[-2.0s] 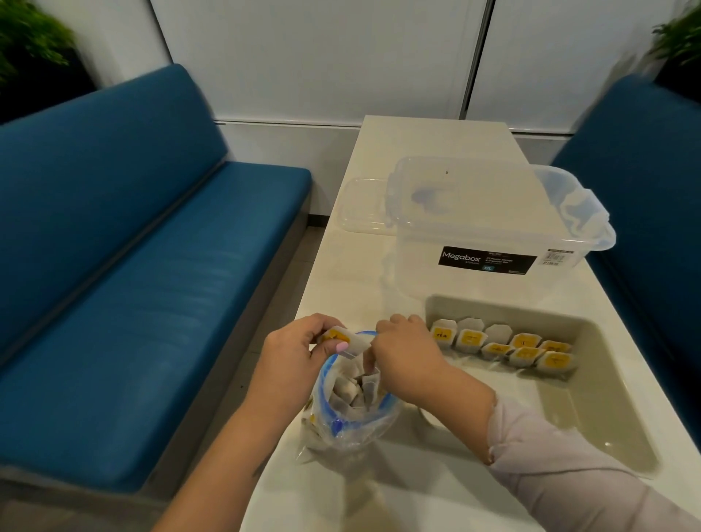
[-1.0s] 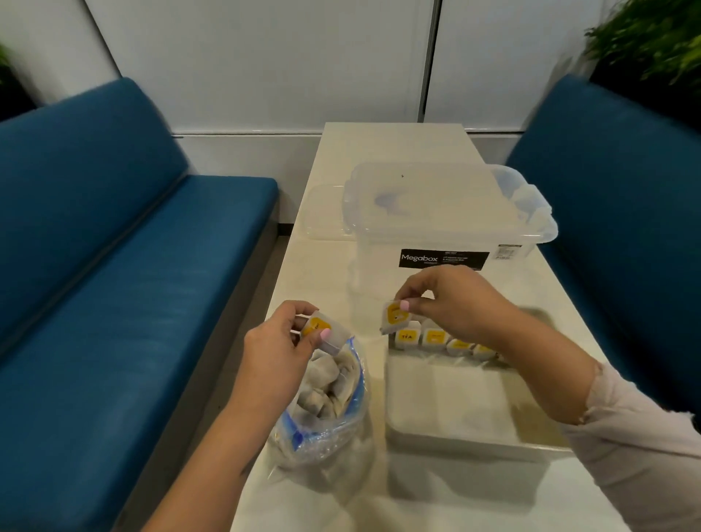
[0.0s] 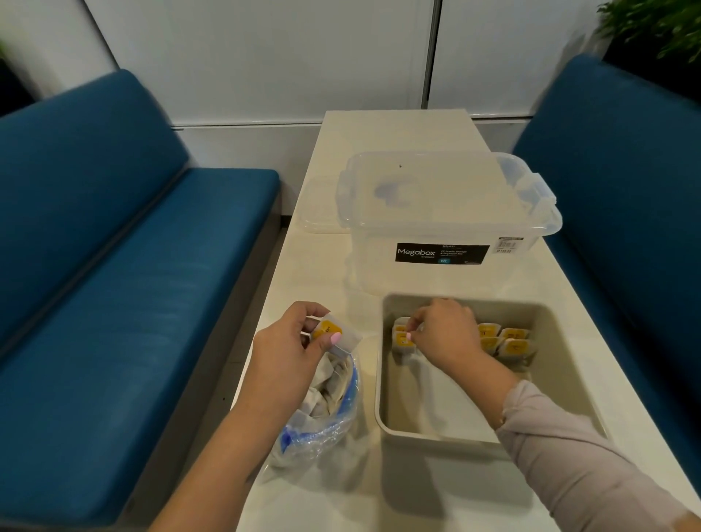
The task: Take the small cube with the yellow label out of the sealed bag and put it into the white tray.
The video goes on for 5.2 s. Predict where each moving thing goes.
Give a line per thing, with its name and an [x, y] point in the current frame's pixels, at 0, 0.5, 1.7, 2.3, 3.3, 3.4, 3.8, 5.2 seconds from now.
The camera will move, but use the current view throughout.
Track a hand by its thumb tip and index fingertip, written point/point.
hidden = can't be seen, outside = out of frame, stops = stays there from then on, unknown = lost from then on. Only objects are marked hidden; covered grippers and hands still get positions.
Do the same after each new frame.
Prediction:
tea bag with yellow label: [334, 332] [339, 335] [443, 330] [436, 341] stops
left hand: [339, 330]/[330, 311] [341, 330]/[332, 312] [390, 330]/[392, 291] [384, 349]/[382, 308] [371, 339]/[371, 301] [361, 333]/[365, 299] [293, 354]/[294, 335] [328, 370]/[307, 326]
right hand: [410, 323]/[406, 323] [404, 327]/[407, 326] [447, 317]/[445, 316] [439, 324]/[434, 330] [446, 327]/[433, 324] [447, 325]/[435, 323] [376, 319]/[375, 315] [317, 330]/[317, 322]

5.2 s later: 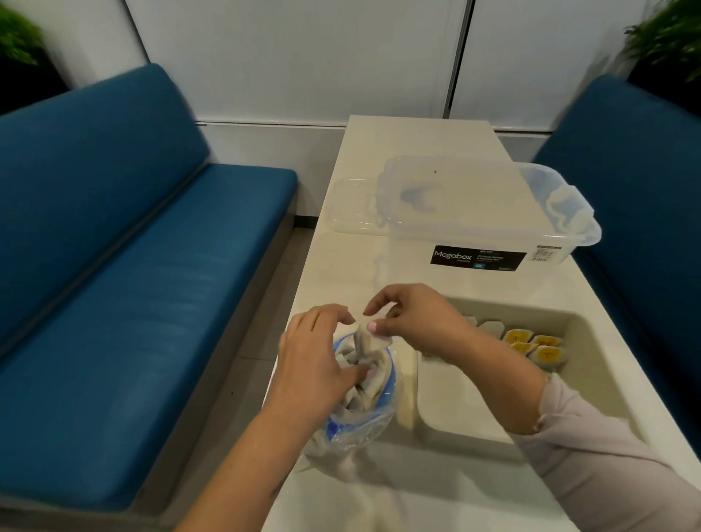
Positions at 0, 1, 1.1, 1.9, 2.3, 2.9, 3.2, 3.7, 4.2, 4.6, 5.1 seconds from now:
tea bag with yellow label: [371, 338] [464, 305] [463, 306] [481, 316] [495, 321] [519, 332] [505, 345] [494, 352] stops
left hand: [374, 363]/[355, 319] [445, 302]/[453, 295] [443, 297]/[453, 293] [465, 288]/[473, 283] [483, 313]/[481, 311] [470, 339]/[469, 313] [460, 349]/[463, 322] [458, 356]/[461, 330] [460, 355]/[459, 318] [461, 354]/[460, 319] [450, 340]/[455, 312]
right hand: [364, 324]/[364, 316] [482, 271]/[468, 300] [467, 299]/[461, 307] [470, 323]/[470, 328] [493, 327]/[492, 320] [525, 334]/[525, 324] [517, 334]/[502, 333] [498, 333]/[482, 333] [502, 332]/[487, 332] [503, 334]/[489, 331] [495, 333]/[491, 316]

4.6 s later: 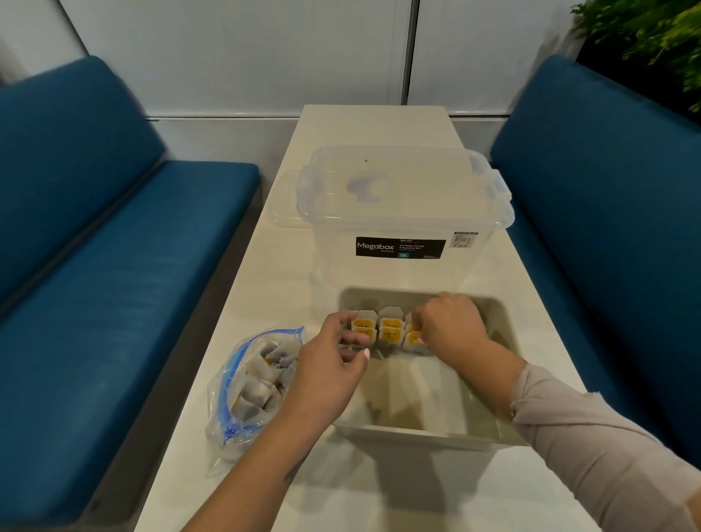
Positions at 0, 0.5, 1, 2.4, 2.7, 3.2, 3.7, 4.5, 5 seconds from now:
tea bag with yellow label: hidden hidden hidden hidden hidden [262, 338] [288, 312] [391, 310] [443, 318]
left hand: [368, 347]/[364, 313] [354, 334]/[356, 306] [264, 339]/[259, 329] [239, 356]/[243, 337] [235, 355]/[241, 336] [263, 357]/[257, 319] [275, 307]/[273, 298] [373, 304]/[380, 299] [426, 331]/[431, 311]
right hand: [426, 322]/[414, 320] [416, 323]/[413, 305] [339, 303]/[345, 291] [276, 375]/[283, 361] [273, 379]/[284, 366] [265, 330]/[259, 328] [297, 318]/[300, 319] [395, 316]/[401, 307] [460, 323]/[459, 314]

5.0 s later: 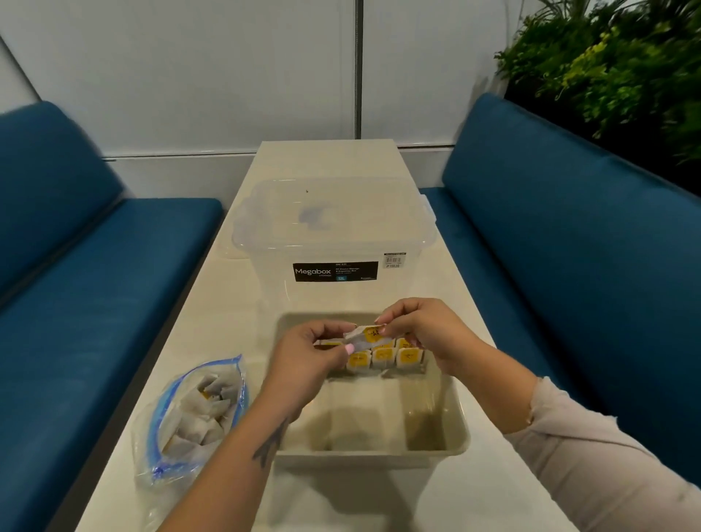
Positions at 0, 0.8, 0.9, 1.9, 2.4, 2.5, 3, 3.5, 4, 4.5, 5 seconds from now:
tea bag with yellow label: [367, 336] [384, 363] stops
tea bag with yellow label: hidden hidden hidden hidden hidden hidden hidden hidden [150, 407] [149, 341] [191, 337]
left hand: [352, 349]/[355, 329] [311, 374]/[312, 342] [312, 374]/[312, 340] [315, 373]/[315, 341] [295, 360]/[302, 338] [262, 358]/[278, 342] [166, 400]/[167, 385] [154, 396]/[160, 383] [156, 392]/[158, 385] [180, 364]/[173, 348] [204, 338]/[210, 322]
right hand: [385, 339]/[381, 330] [387, 352]/[372, 344] [390, 351]/[375, 345] [385, 345]/[375, 342] [362, 331]/[364, 326] [342, 327]/[346, 320] [219, 361]/[218, 353] [166, 411]/[159, 398] [184, 388]/[182, 380] [186, 347]/[189, 354] [227, 332]/[227, 326]

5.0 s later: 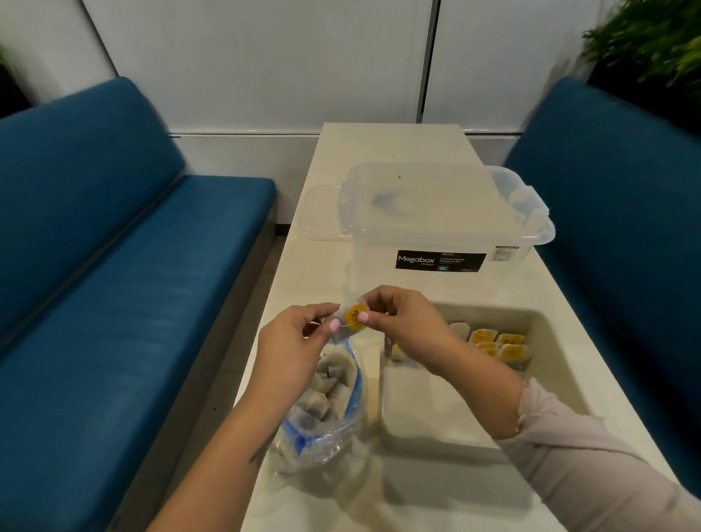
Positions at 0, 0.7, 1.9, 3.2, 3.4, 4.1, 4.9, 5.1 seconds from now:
tea bag with yellow label: [349, 318] [485, 326] [516, 361] stops
left hand: [336, 318]/[338, 303] [433, 340]/[435, 308] [421, 357]/[421, 331] [314, 348]/[322, 323] [297, 368]/[297, 327] [278, 365]/[288, 337] stops
right hand: [356, 314]/[356, 309] [489, 321]/[489, 314] [514, 339]/[511, 341] [397, 316]/[400, 306] [358, 330]/[359, 318] [298, 396]/[303, 380] [316, 382]/[316, 384] [322, 366]/[315, 370]

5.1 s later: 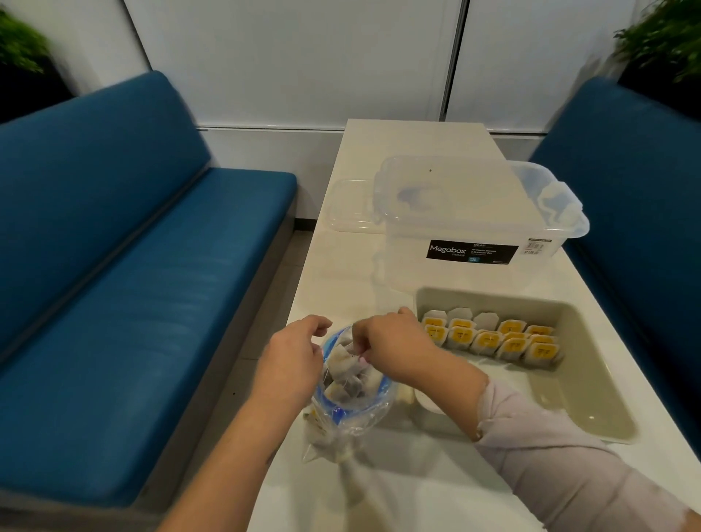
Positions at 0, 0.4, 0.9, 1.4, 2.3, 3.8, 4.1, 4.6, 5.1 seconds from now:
tea bag with yellow label: [353, 362] [356, 317] [362, 306] [387, 295] [440, 336] hidden [436, 331] stops
left hand: [317, 342]/[326, 318] [323, 310]/[331, 303] [350, 307]/[353, 296] [375, 302]/[367, 276] [425, 371]/[417, 322] [342, 349]/[335, 315] [329, 345]/[332, 319] stops
right hand: [359, 345]/[352, 348] [369, 317]/[374, 312] [372, 293]/[366, 291] [384, 289]/[387, 288] [444, 326]/[440, 330] [391, 315]/[392, 308] [355, 348]/[345, 351] [348, 369]/[345, 356] [367, 347]/[363, 337]

